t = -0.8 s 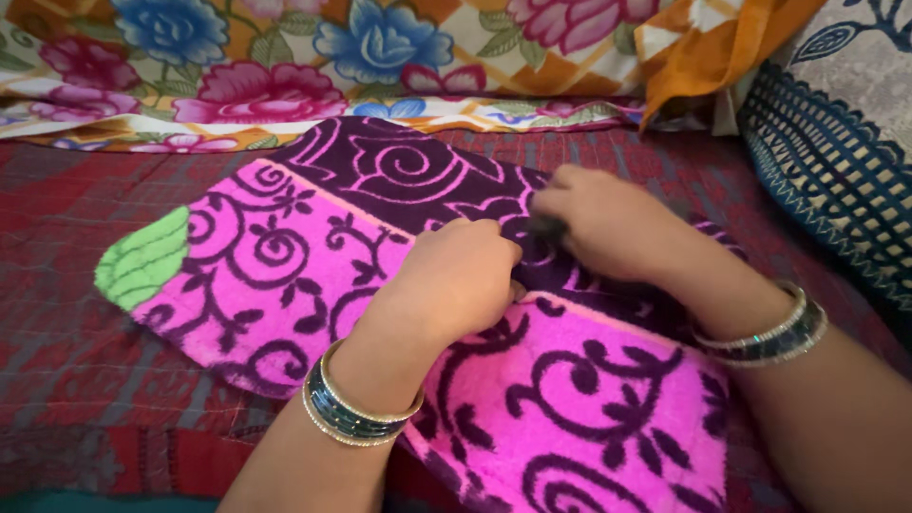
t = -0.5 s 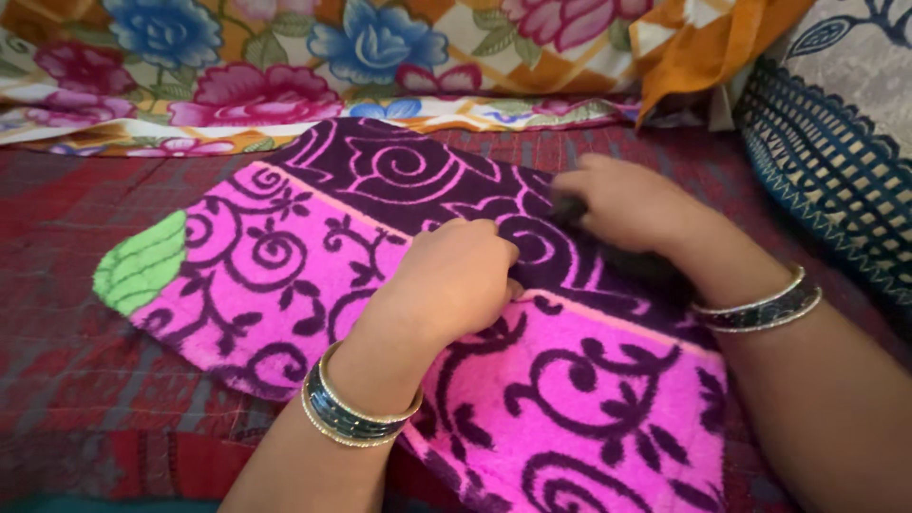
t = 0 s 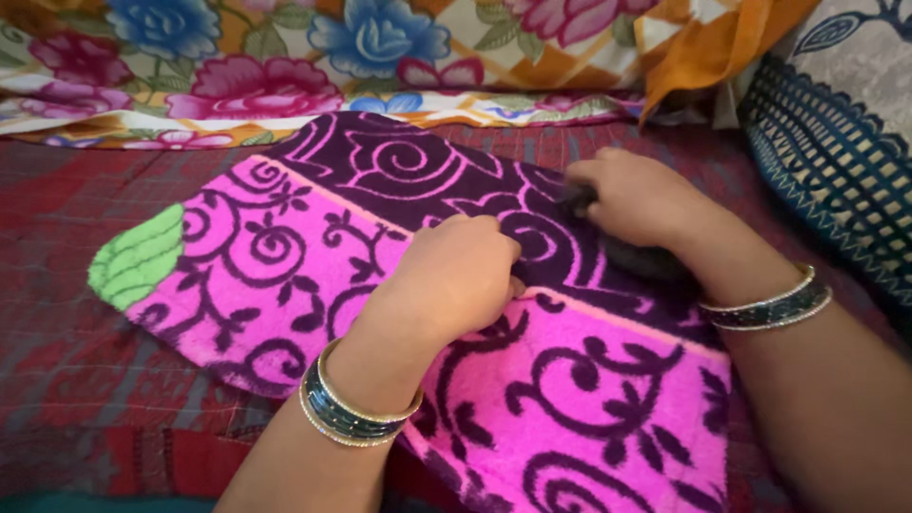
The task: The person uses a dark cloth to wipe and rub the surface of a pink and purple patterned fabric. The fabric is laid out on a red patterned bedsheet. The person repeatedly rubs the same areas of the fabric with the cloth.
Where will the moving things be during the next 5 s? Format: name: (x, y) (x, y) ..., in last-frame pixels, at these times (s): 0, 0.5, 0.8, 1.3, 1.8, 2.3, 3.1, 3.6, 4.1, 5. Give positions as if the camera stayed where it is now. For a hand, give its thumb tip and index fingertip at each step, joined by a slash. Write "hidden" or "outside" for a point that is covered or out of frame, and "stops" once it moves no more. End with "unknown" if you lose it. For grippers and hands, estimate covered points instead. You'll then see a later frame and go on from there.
pink and purple patterned fabric: (428, 289) (430, 285) (434, 285) (441, 280) (513, 262) (482, 287) (482, 290) (478, 288) (471, 284) (487, 268)
dark wiping cloth: (624, 245) (631, 245) (642, 246) (624, 231) (685, 209) (649, 318) (619, 398) (602, 353) (566, 404) (548, 396)
left hand: (521, 291)/(501, 273) (522, 290)/(501, 274) (523, 290)/(503, 272) (518, 314)/(505, 291) (488, 367)/(490, 338) (447, 424)/(436, 378) (410, 369)/(393, 334) (399, 405)/(392, 360) (401, 395)/(394, 352) (405, 326)/(412, 302)
right hand: (586, 214)/(564, 189) (590, 218)/(568, 187) (589, 218)/(583, 194) (584, 183)/(590, 158) (641, 171)/(653, 130) (572, 283)/(558, 245) (538, 392)/(500, 360) (524, 311)/(495, 286) (496, 377)/(459, 363) (476, 348)/(453, 327)

